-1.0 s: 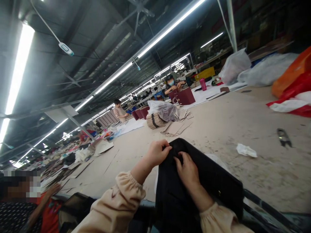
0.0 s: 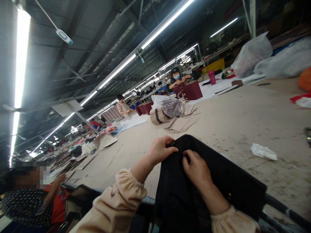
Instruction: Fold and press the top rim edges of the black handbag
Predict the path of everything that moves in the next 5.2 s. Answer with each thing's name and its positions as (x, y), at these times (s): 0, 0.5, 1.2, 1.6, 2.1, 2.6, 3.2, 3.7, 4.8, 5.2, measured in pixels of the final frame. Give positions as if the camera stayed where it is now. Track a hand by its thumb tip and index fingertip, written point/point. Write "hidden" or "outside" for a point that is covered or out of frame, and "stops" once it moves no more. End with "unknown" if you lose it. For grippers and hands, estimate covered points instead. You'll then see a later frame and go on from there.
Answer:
black handbag: (202, 189) (202, 188) (202, 186) (202, 185) (201, 185) (201, 183) (201, 183) (202, 182) (200, 179) (199, 180)
left hand: (178, 150)/(175, 143) (177, 147)/(176, 149) (175, 149)/(179, 149) (175, 150)/(178, 151) (174, 150)/(178, 152) (176, 147)/(177, 151) (176, 146)/(175, 152) (177, 144)/(173, 151) (177, 144)/(176, 150) (176, 145)/(176, 148)
right hand: (185, 157)/(183, 154) (185, 159)/(184, 153) (181, 145)/(180, 143) (181, 144)/(181, 145) (181, 144)/(181, 145) (181, 143)/(181, 144) (180, 143)/(181, 144) (181, 142)/(182, 145) (181, 142)/(183, 143) (180, 146)/(182, 145)

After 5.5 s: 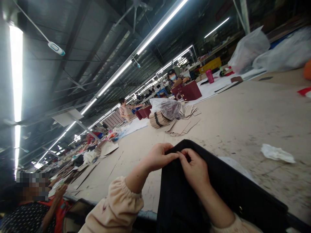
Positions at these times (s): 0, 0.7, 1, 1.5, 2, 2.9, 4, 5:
black handbag: (205, 194) (208, 193) (208, 194) (206, 196) (208, 195) (211, 196) stops
left hand: (178, 155)/(175, 157) (180, 148)/(175, 156) (180, 147)/(174, 153) (184, 157)/(180, 153) (182, 148)/(179, 151) (181, 146)/(177, 151) (177, 152)/(176, 156) (183, 144)/(180, 151)
right hand: (180, 153)/(181, 157) (182, 152)/(184, 157) (182, 152)/(183, 157) (183, 158)/(186, 150) (184, 157)/(186, 153) (186, 163)/(187, 167) (186, 167)/(186, 170) (205, 203)/(207, 209)

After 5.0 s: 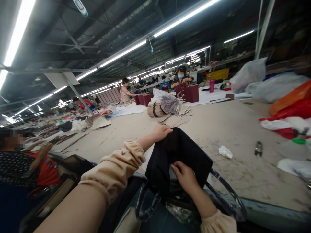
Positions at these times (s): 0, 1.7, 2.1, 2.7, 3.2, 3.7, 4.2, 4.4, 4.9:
black handbag: (179, 162) (146, 181) (173, 183) (158, 167) (158, 162) (161, 160) stops
right hand: (173, 166)/(173, 170) (162, 165)/(164, 168) (183, 155)/(186, 160) (162, 153)/(160, 140) (146, 156)/(146, 154) (147, 152)/(150, 154) (147, 150)/(151, 154) (147, 150)/(151, 152) (144, 150)/(150, 150)

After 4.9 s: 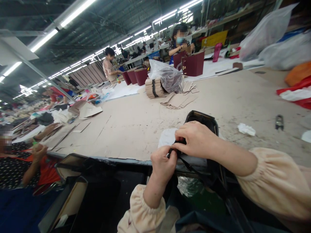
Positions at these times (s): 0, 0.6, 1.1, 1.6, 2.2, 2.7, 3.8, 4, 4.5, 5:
black handbag: (199, 155) (199, 155) (199, 155) (199, 154) (197, 149) (197, 148) (193, 147) (195, 146) (197, 146) (198, 146)
left hand: (173, 150)/(176, 152) (173, 149)/(174, 156) (174, 150)/(175, 155) (174, 150)/(175, 155) (173, 149)/(176, 147) (174, 149)/(175, 147) (172, 147)/(173, 142) (174, 147)/(175, 142) (176, 142)/(176, 145) (176, 141)/(175, 148)
right hand: (174, 144)/(180, 143) (177, 143)/(179, 145) (178, 146)/(180, 145) (182, 136)/(179, 138) (190, 140)/(185, 137) (185, 132)/(186, 133) (182, 129)/(185, 131) (183, 129)/(186, 131) (183, 128)/(186, 131) (188, 125)/(189, 128)

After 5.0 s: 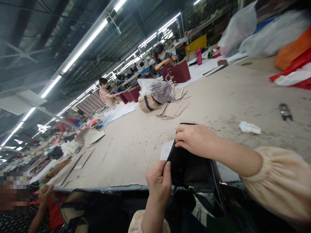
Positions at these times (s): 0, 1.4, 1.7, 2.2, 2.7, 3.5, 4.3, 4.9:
black handbag: (193, 165) (194, 165) (194, 164) (193, 163) (193, 163) (194, 164) (187, 174) (183, 193)
left hand: (168, 164)/(170, 171) (169, 151)/(166, 163) (171, 152)/(166, 164) (170, 151)/(165, 163) (170, 151)/(165, 163) (177, 150)/(173, 150) (168, 150)/(165, 153) (168, 160)/(167, 160)
right hand: (177, 143)/(180, 144) (179, 140)/(181, 140) (180, 137)/(182, 137) (179, 135)/(181, 136) (179, 134)/(180, 136) (178, 133)/(180, 135) (185, 144)/(174, 135) (181, 154)/(178, 149)

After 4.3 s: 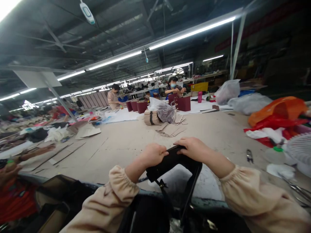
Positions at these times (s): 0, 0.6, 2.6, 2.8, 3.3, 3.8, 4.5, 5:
black handbag: (176, 175) (170, 189) (173, 187) (173, 185) (173, 186) (174, 187) (174, 188) (174, 184)
left hand: (167, 154)/(163, 157) (165, 162)/(163, 164) (169, 157)/(167, 159) (170, 156)/(168, 159) (171, 157)/(169, 160) (171, 157)/(169, 160) (173, 158)/(172, 155) (173, 153)/(171, 155)
right hand: (179, 153)/(173, 145) (175, 159)/(174, 155) (174, 154)/(175, 153) (178, 158)/(178, 150) (179, 155)/(178, 152) (176, 154)/(177, 154) (176, 152)/(177, 154) (171, 204)/(169, 177)

